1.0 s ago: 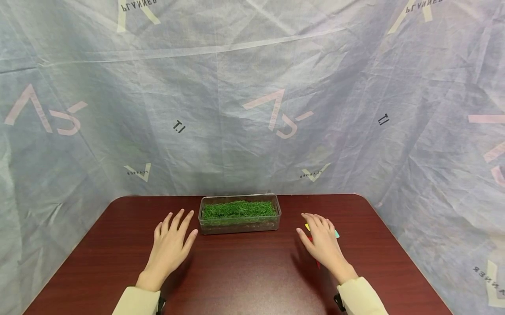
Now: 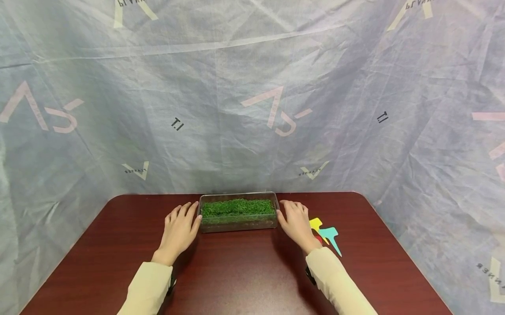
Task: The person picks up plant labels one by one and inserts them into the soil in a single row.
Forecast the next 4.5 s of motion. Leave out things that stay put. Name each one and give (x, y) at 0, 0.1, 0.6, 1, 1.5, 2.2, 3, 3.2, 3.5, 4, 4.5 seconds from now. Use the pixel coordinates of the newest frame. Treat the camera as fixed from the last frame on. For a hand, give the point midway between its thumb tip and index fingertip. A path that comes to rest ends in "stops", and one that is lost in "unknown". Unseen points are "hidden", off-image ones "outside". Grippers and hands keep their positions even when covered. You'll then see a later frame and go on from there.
clear plastic planter tray with green grass: (238, 213) (238, 213) (238, 213) (239, 212) (239, 213) (240, 217) (244, 227) (245, 230) (245, 234) (246, 241) (248, 246)
right hand: (279, 206) (279, 205) (277, 205) (276, 205) (276, 205) (279, 209) (285, 219) (286, 222) (288, 226) (291, 232) (294, 238)

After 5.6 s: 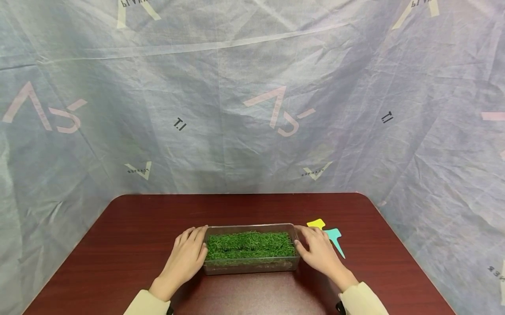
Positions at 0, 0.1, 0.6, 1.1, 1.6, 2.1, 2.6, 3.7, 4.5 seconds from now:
right hand: (296, 235) (298, 233) (306, 230) (312, 238) (315, 241) (315, 242) (314, 242) stops

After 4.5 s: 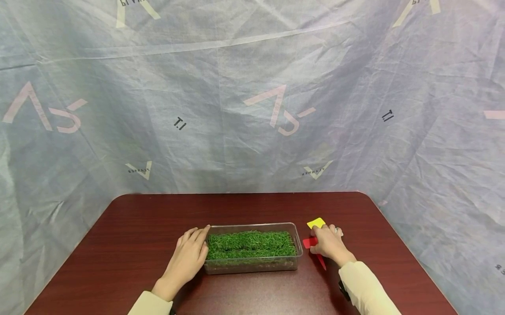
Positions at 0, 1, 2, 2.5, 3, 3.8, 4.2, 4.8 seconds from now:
red plant label: (313, 245) (314, 244) (311, 234) (308, 227) (305, 220) (288, 214) (276, 216) (256, 224)
right hand: (312, 244) (312, 244) (310, 231) (309, 224) (308, 217) (291, 211) (278, 213) (257, 221)

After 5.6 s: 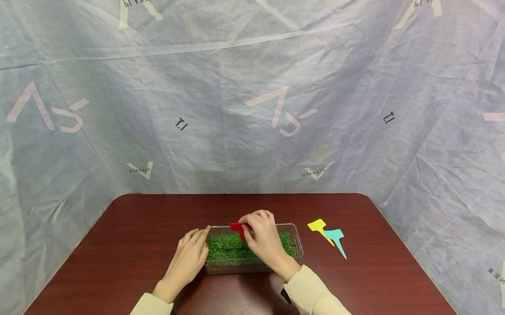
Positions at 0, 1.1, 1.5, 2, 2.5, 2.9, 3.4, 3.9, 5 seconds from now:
red plant label: (241, 231) (227, 238) stops
right hand: (240, 226) (229, 234) (228, 236) (225, 237) stops

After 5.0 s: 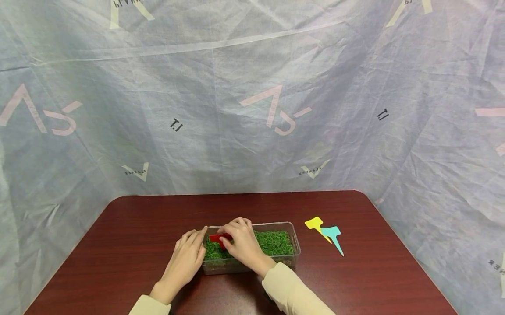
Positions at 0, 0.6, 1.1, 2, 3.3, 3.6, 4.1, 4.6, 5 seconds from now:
right hand: (218, 236) (228, 230) (251, 221) (298, 217) (315, 221) stops

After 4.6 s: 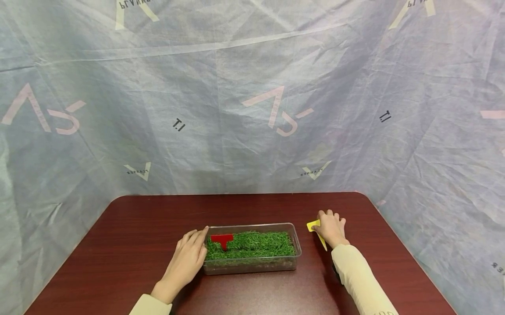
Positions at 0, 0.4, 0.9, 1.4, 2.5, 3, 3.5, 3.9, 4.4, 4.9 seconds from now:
yellow plant label: (316, 228) (316, 230) (316, 228) (314, 220) (298, 205) (285, 208) (271, 219) (263, 226) (254, 234) (252, 237)
right hand: (317, 224) (317, 224) (317, 220) (315, 213) (300, 202) (287, 206) (273, 217) (264, 224) (255, 231) (253, 234)

